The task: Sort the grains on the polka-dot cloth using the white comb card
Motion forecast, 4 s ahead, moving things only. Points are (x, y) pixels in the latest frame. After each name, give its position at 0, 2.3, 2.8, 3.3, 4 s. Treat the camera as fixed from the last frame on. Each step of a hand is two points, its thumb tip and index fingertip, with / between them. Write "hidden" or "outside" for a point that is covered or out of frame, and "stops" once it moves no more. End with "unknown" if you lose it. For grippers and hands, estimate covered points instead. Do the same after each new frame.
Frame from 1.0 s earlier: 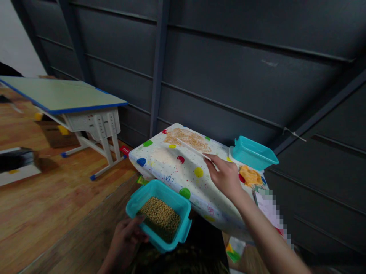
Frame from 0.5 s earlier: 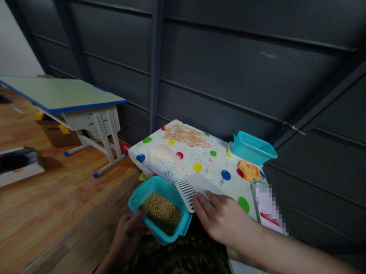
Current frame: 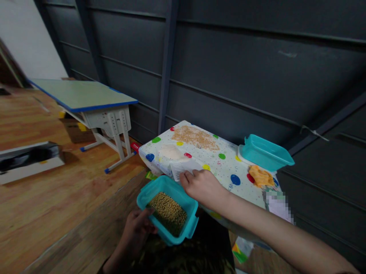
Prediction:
white comb card: (184, 169) (189, 158) (212, 148) (230, 141) (218, 141)
teal plastic tub of soybeans: (168, 209) hidden hidden (172, 215) (167, 217)
right hand: (188, 179)/(182, 180) (204, 156)/(194, 160) unknown

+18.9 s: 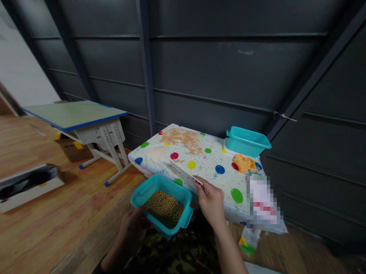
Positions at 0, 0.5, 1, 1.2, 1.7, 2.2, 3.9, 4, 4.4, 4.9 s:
white comb card: (185, 174) (185, 174) (192, 165) (191, 168) (187, 174) (190, 173) (187, 165) (186, 165) (184, 170) (191, 161)
right hand: (196, 182)/(189, 179) (198, 180)/(191, 178) (202, 172)/(197, 171) (201, 175)/(196, 175) (198, 181)/(192, 181) (199, 179)/(194, 181) (195, 169)/(192, 173) (194, 168)/(192, 175) (193, 174)/(191, 180) (199, 167)/(197, 172)

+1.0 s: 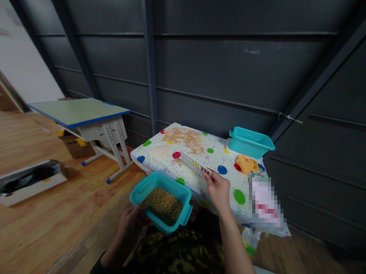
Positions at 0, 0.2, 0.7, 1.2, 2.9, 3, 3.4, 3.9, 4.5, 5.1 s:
white comb card: (194, 165) (193, 168) (189, 174) (192, 173) (189, 165) (188, 164) (186, 170) (193, 161) (189, 159) (189, 159)
right hand: (204, 172)/(199, 170) (203, 175)/(198, 175) (200, 181)/(194, 181) (201, 179)/(196, 181) (197, 169)/(193, 173) (196, 168)/(194, 175) (195, 174)/(193, 180) (201, 167)/(199, 172) (196, 163)/(197, 173) (196, 163)/(196, 172)

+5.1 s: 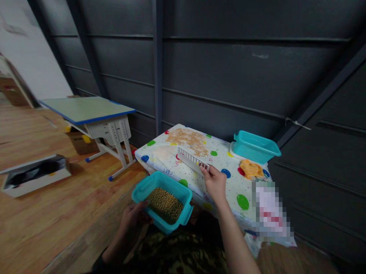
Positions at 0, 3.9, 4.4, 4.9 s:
white comb card: (193, 161) (208, 155) (205, 154) (204, 154)
right hand: (200, 165)/(200, 174) (214, 159)/(218, 168) (211, 156)/(217, 168) (211, 157)/(218, 169)

